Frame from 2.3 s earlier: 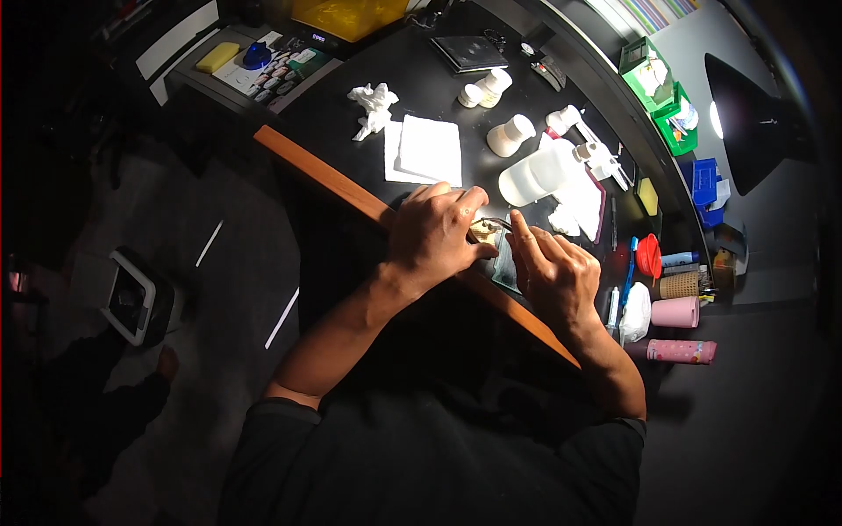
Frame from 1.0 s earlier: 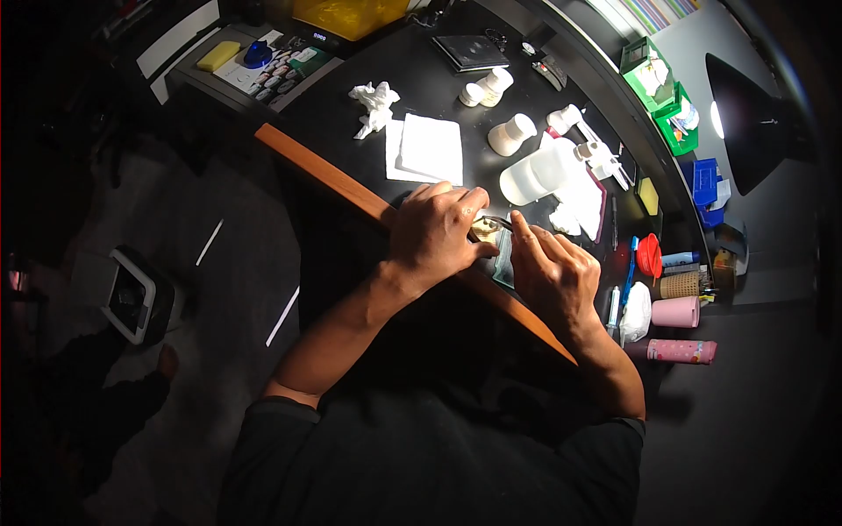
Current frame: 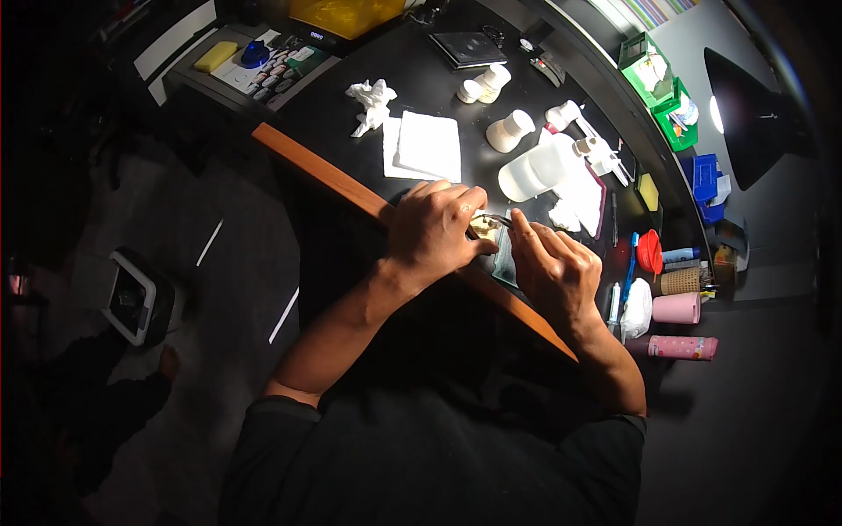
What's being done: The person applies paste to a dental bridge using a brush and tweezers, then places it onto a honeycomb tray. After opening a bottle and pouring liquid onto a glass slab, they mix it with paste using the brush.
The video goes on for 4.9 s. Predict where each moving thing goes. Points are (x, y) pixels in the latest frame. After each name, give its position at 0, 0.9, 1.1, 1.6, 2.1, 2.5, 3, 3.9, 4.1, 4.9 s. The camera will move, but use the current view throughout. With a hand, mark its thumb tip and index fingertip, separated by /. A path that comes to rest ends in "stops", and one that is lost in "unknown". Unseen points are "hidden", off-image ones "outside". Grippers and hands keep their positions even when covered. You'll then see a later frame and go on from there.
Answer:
metal tweezers: (505, 221) (507, 222) (507, 222) (508, 223) (508, 222) (508, 223) (508, 223) (506, 221) (506, 221) (619, 286)
right hand: (523, 238)/(516, 212) (515, 236)/(515, 209) (519, 240)/(516, 210) (514, 237)/(515, 210) (512, 237)/(517, 211) (520, 242)/(516, 210) (515, 237)/(516, 210) (509, 237)/(513, 206) (510, 236)/(515, 205) (615, 298)/(624, 277)

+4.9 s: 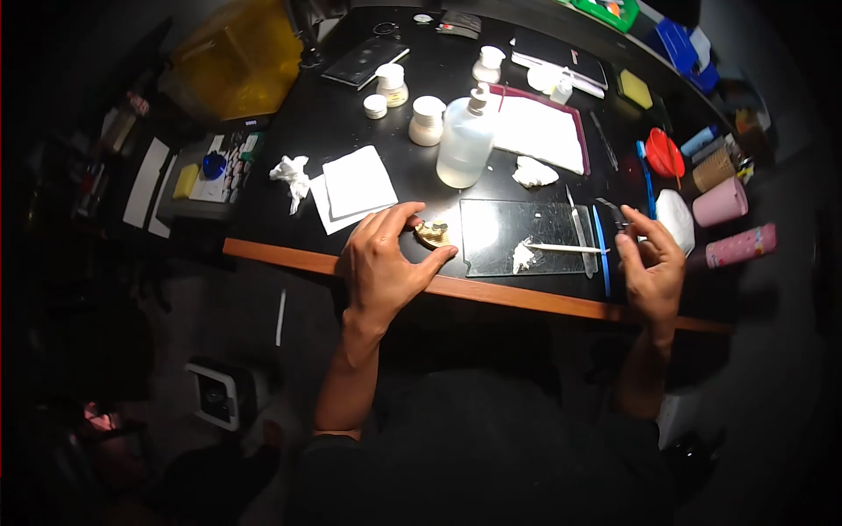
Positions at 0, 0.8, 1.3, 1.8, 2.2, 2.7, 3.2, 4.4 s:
honeycomb firing tray with dental bridge: (432, 234) (435, 234) (436, 239) (443, 234) (462, 235) (483, 239) (485, 241) (443, 221)
metal tweezers: (621, 222) (660, 259) (655, 259) (648, 250) (643, 250) (637, 247) (637, 247) (629, 247)
left hand: (450, 249)/(421, 206) (437, 254)/(421, 192) (441, 262)/(417, 196) (446, 259)/(422, 186) (466, 263)/(444, 189) (480, 272)/(470, 187) (481, 276)/(471, 190) (465, 235)/(420, 183)
right hand: (622, 237)/(623, 209) (654, 270)/(658, 260) (647, 272)/(653, 260) (639, 266)/(647, 256) (634, 264)/(640, 255) (628, 261)/(632, 251) stops

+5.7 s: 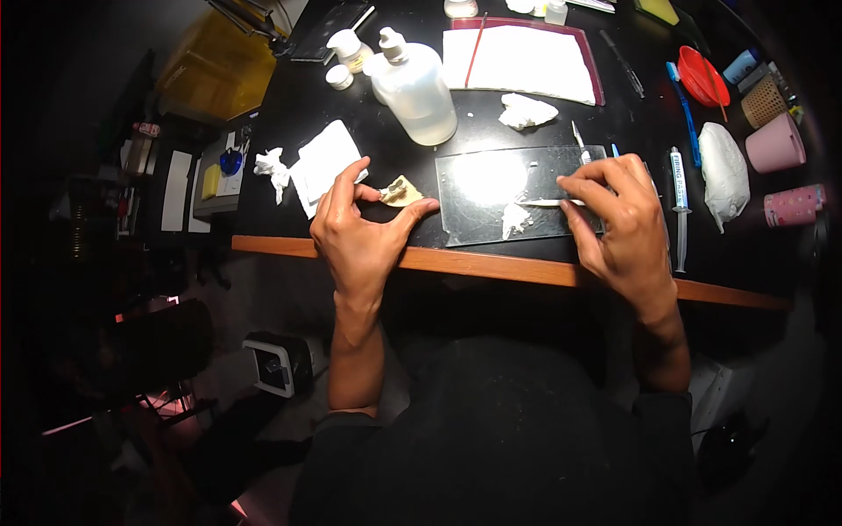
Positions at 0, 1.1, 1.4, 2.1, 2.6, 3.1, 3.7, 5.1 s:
translucent plastic bottle: (416, 92) (499, 383) (499, 351) (516, 332) (581, 252) (574, 247) (556, 276) (490, 370)
small white bottle cap: (389, 38) (449, 386) (444, 339) (437, 322) (383, 328) (373, 326) (358, 300) (435, 366)
left hand: (427, 203)/(366, 161) (453, 409)/(468, 373) (496, 363)/(475, 317) (459, 298)/(440, 327) (414, 308)/(400, 331) (405, 308)/(394, 328) (405, 309)/(398, 292) (447, 380)/(445, 371)
right hand: (576, 201)/(567, 179) (505, 414)/(477, 347) (497, 384)/(489, 317) (520, 368)/(510, 289) (590, 279)/(572, 214) (572, 277)/(568, 207) (544, 319)/(547, 225) (485, 392)/(480, 322)

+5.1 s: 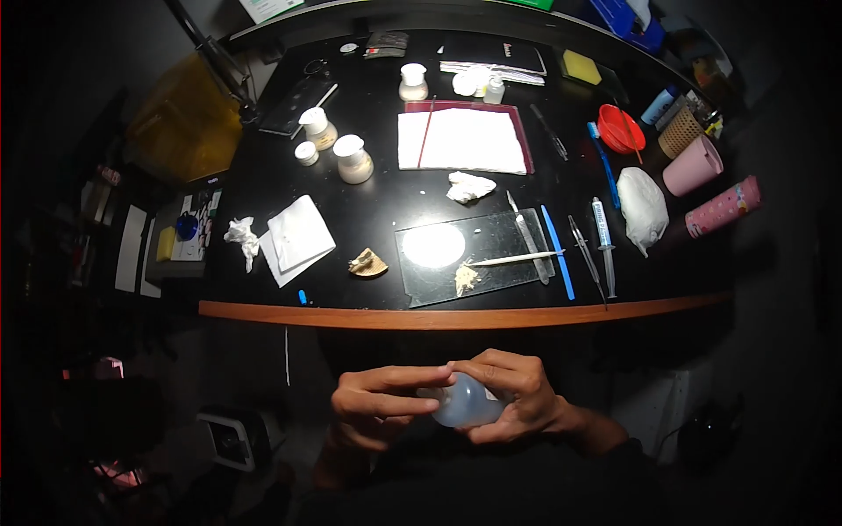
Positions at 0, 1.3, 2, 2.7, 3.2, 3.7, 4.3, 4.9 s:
honeycomb firing tray with dental bridge: (368, 264) (368, 264) (368, 264) (368, 264) (367, 264) (372, 277) (397, 290) (409, 287)
translucent plastic bottle: (466, 401) (385, 178) (370, 178) stops
small white bottle cap: (429, 393) (384, 125) (353, 126) stops
white double-ended applicator brush: (517, 258) (517, 258) (507, 264) (524, 305) (523, 312) (507, 315) (506, 315) (513, 319)
left hand: (432, 413)/(431, 404) (379, 431)/(367, 421) (438, 521)/(444, 520) (364, 285)/(349, 218) (369, 274)/(356, 224) (374, 288)/(358, 233) (397, 300)/(385, 242) (416, 297)/(400, 241)
right hand: (463, 423)/(450, 363) (368, 204)/(384, 144) (513, 272)/(511, 263) (527, 305)/(518, 289) (510, 308)/(511, 296) (498, 313)/(496, 300) (499, 307)/(496, 299) (506, 312)/(504, 299)

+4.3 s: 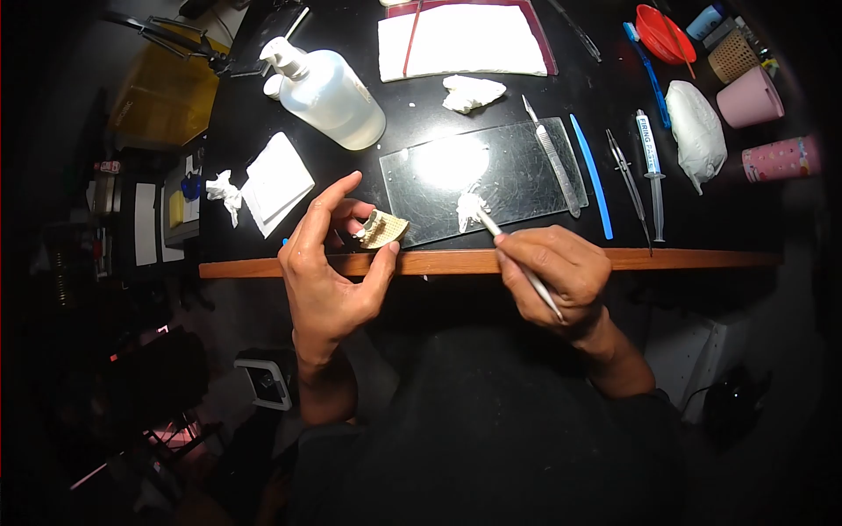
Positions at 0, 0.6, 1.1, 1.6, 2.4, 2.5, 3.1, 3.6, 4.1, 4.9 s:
honeycomb firing tray with dental bridge: (383, 230) (397, 226) (406, 233) (401, 234) (407, 232) (408, 233) (410, 233) (411, 236) stops
white double-ended applicator brush: (520, 260) (537, 265) (539, 268) (533, 263) (533, 262) (531, 262) (533, 265) (532, 261) (531, 260) (526, 269)
left hand: (382, 244)/(357, 175) (404, 239)/(375, 172) (414, 247)/(381, 179) (410, 249)/(378, 181) (407, 255)/(383, 179) (410, 252)/(387, 179) (414, 252)/(386, 180) (415, 253)/(384, 180) (421, 252)/(390, 184) (424, 246)/(393, 191)
right hand: (512, 250)/(505, 241) (520, 257)/(516, 241) (516, 260)/(513, 246) (517, 258)/(514, 243) (518, 261)/(511, 244) (516, 261)/(512, 244) (517, 259)/(513, 244) (518, 258)/(514, 236) (520, 254)/(517, 236) (523, 253)/(531, 249)

